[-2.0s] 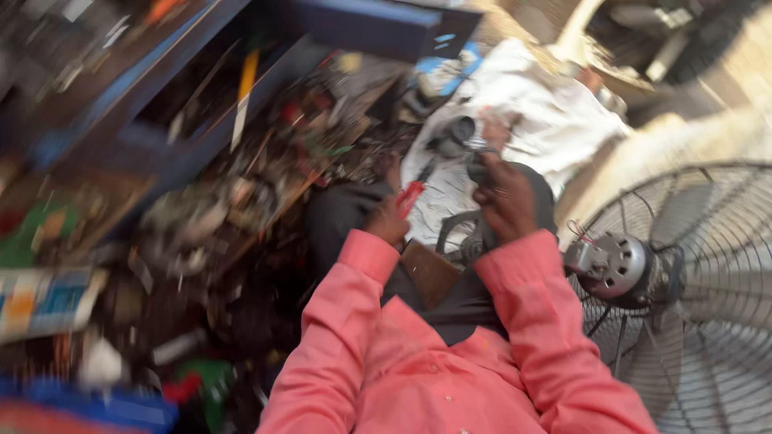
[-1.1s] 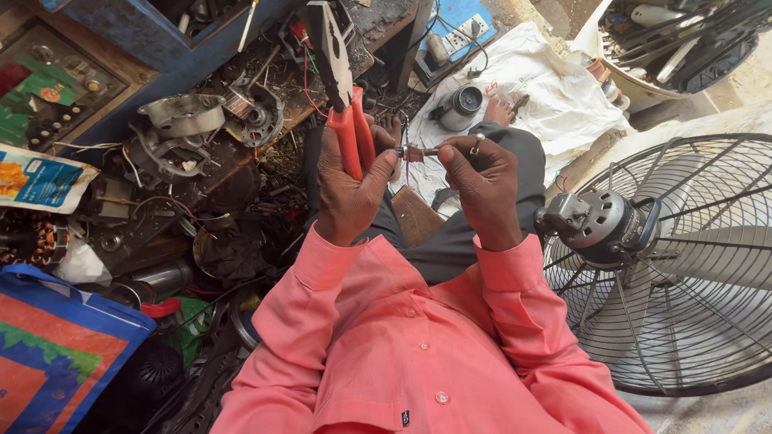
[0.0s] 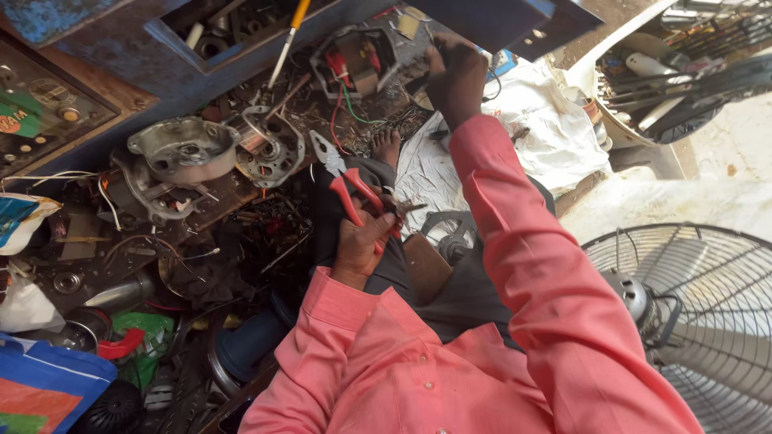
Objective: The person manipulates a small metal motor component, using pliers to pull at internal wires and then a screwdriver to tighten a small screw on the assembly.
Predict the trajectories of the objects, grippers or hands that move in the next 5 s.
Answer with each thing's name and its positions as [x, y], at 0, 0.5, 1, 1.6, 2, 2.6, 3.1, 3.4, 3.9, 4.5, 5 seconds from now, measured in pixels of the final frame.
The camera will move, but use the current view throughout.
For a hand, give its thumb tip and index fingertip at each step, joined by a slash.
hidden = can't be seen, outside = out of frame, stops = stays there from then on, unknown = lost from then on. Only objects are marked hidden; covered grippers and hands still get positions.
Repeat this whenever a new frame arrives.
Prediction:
red-handled pliers: [344, 178] [343, 175] [375, 180] [393, 183] [398, 181] [395, 178] [397, 180] [400, 179] [412, 185] [431, 234] [430, 241]
small metal blade assembly with shaft: [401, 210] [400, 205] [430, 218] [435, 221] [441, 220] [443, 222] [443, 221] [446, 222] [475, 207] [501, 207] [494, 217]
left hand: [390, 218]/[375, 187] [389, 213]/[374, 183] [415, 221]/[408, 191] [425, 224]/[419, 198] [430, 222]/[421, 199] [432, 223]/[421, 196] [431, 222]/[423, 196] [434, 221]/[428, 198] [432, 225]/[426, 202] [403, 262]/[414, 246] [388, 270]/[412, 243]
right hand: [428, 46]/[433, 35] [451, 98]/[465, 77] [450, 245]/[447, 215] [460, 229]/[451, 224] [461, 222]/[455, 218] [463, 220]/[459, 216] [463, 220]/[459, 216] [464, 221]/[460, 216] [482, 215]/[476, 211] [511, 217]/[504, 215] [510, 223]/[503, 216]

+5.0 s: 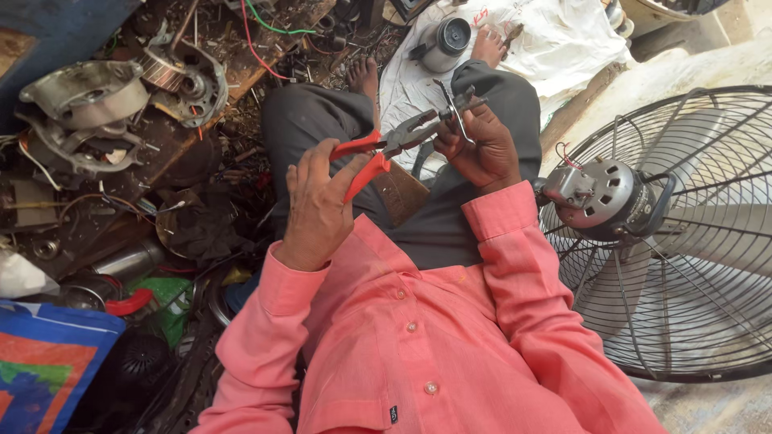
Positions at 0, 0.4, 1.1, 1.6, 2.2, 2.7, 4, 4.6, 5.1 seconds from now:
red-handled pliers: [381, 148] [377, 156] [373, 170] [379, 174] [367, 165] [372, 163] [379, 159] [399, 187] [386, 170]
small metal blade assembly with shaft: [454, 111] [435, 124] [424, 132] [421, 133] [424, 131] [429, 133] [430, 115] [444, 126] [435, 122]
left hand: [345, 187]/[361, 153] [345, 195]/[365, 162] [350, 215]/[365, 179] [364, 224]/[355, 210] [338, 211]/[330, 196] [341, 209]/[332, 195] [355, 210]/[345, 193] [386, 250]/[384, 243] [357, 217]/[351, 201]
right hand: [472, 113]/[464, 107] [461, 124]/[451, 119] [452, 125]/[442, 117] [437, 129]/[422, 114] [449, 113]/[425, 109] [437, 113]/[427, 105] [457, 101]/[438, 101] [484, 146]/[435, 88] [450, 109]/[435, 110]

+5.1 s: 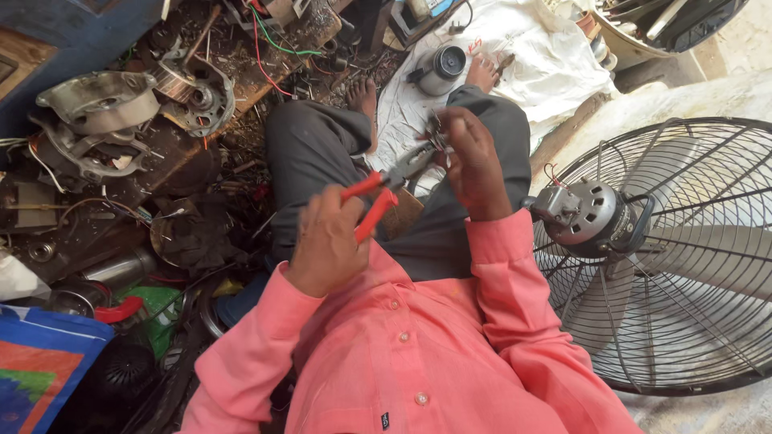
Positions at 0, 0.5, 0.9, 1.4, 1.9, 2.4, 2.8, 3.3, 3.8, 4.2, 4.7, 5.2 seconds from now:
red-handled pliers: [386, 184] [381, 183] [393, 190] [373, 178] [384, 197] [394, 188] [396, 192] [357, 114] [354, 105] [348, 111] [353, 119] [352, 143]
small metal blade assembly with shaft: [437, 140] [429, 134] [436, 134] [401, 106] [401, 106] [401, 106] [401, 106] hidden hidden hidden hidden [377, 90]
small dark metal nut: hidden hidden hidden hidden [416, 146] [428, 144] [429, 145] [450, 93] outside hidden hidden hidden
left hand: [356, 229]/[351, 212] [360, 227]/[350, 214] [386, 250]/[382, 240] [366, 228]/[359, 203] [375, 257]/[390, 238] [380, 242]/[386, 209] [370, 249]/[400, 214] [375, 150]/[373, 144] [377, 129]/[373, 128] [370, 131]/[368, 128] [365, 146]/[365, 137] [366, 167]/[363, 160]
right hand: [449, 129]/[434, 130] [459, 127]/[423, 119] [470, 137]/[442, 119] [487, 103]/[477, 110] [435, 149]/[417, 132] [441, 149]/[432, 128] [440, 151]/[431, 130] [452, 92]/[444, 88] outside [414, 37]/[413, 36] [389, 116]/[395, 115] [357, 105]/[373, 105]

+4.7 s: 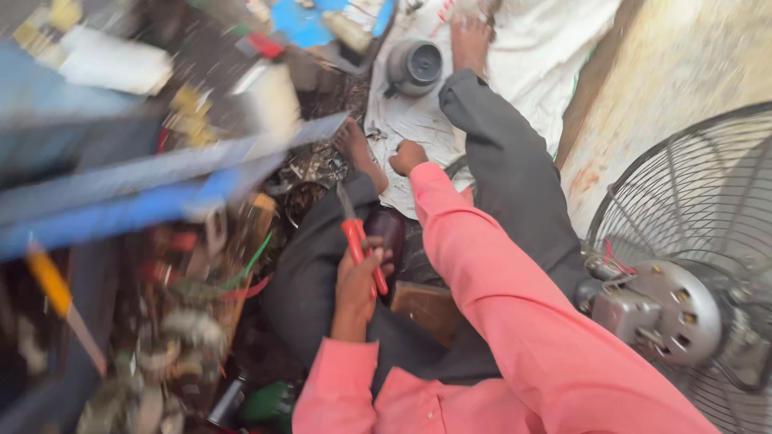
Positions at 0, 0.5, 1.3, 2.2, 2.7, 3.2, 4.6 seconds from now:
red-handled pliers: [355, 231] [367, 252] [363, 201] outside outside outside [392, 430]
small metal blade assembly with shaft: hidden [365, 141] [403, 190] outside outside outside outside
left hand: [380, 255]/[376, 240] [392, 275]/[386, 263] [389, 226]/[385, 215] outside outside outside outside
right hand: [391, 157]/[397, 149] [354, 157]/[370, 142] [425, 134]/[389, 136] outside outside outside [431, 329]/[405, 329]

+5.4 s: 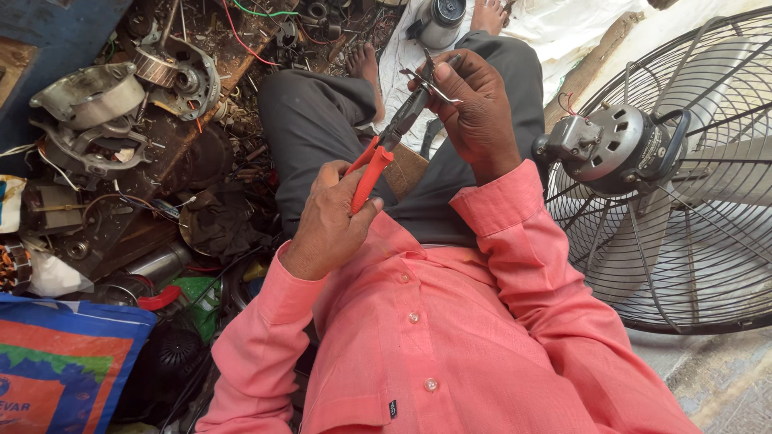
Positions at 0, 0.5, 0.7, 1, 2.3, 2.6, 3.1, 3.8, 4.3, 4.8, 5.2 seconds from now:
red-handled pliers: [381, 147] [374, 144] [358, 146] [347, 132] [296, 103] [284, 117] outside outside outside stops
small metal blade assembly with shaft: [427, 83] [426, 86] [444, 65] [423, 102] [393, 108] [476, 35] [475, 32] [497, 41] [407, 88] [354, 137] [346, 128]
left hand: [377, 205]/[370, 164] [351, 190]/[358, 168] [352, 193]/[365, 174] [362, 180]/[360, 151] [372, 163]/[361, 132] [323, 163]/[321, 162] [358, 10]/outside outside [387, 104]/[385, 76] [326, 152]/[314, 124] [319, 140]/[314, 119]
right hand: [444, 67]/[435, 68] [442, 70]/[430, 70] [475, 60]/[438, 54] [440, 66]/[413, 76] [397, 128]/[386, 86] [491, 44]/[462, 17] [503, 27]/[456, 15] [521, 47]/[497, 16] [420, 116]/[412, 56] [379, 150]/[372, 124] [370, 146]/[366, 119]

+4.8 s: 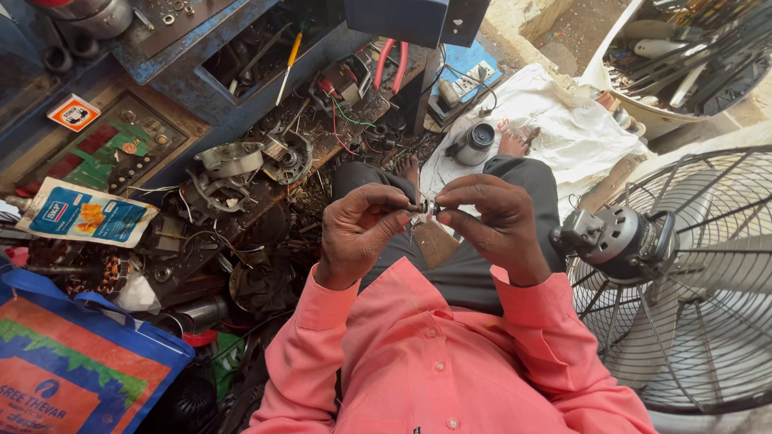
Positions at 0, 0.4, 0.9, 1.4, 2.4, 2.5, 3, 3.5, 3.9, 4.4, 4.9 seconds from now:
small metal blade assembly with shaft: [427, 209] [422, 203] [424, 201] [424, 203] [428, 212] [428, 212] [429, 206] [426, 190] [444, 179] [470, 170] [465, 172]
left hand: [405, 217]/[402, 198] [401, 209]/[400, 196] [408, 203]/[404, 197] [419, 219]/[417, 189] [416, 227]/[412, 205] [416, 227]/[412, 206] [428, 247]/[420, 187] [462, 223]/[418, 174] [447, 218]/[417, 179] [325, 205]/[310, 191] [280, 215]/[268, 205]
right hand: [443, 219]/[442, 201] [437, 215]/[437, 197] [440, 209]/[440, 195] [438, 213]/[442, 199] [439, 222]/[442, 207] [437, 226]/[441, 206] [441, 216]/[442, 197] [448, 189]/[434, 177] [457, 184]/[445, 172] [476, 178]/[465, 157] [481, 174]/[466, 145]

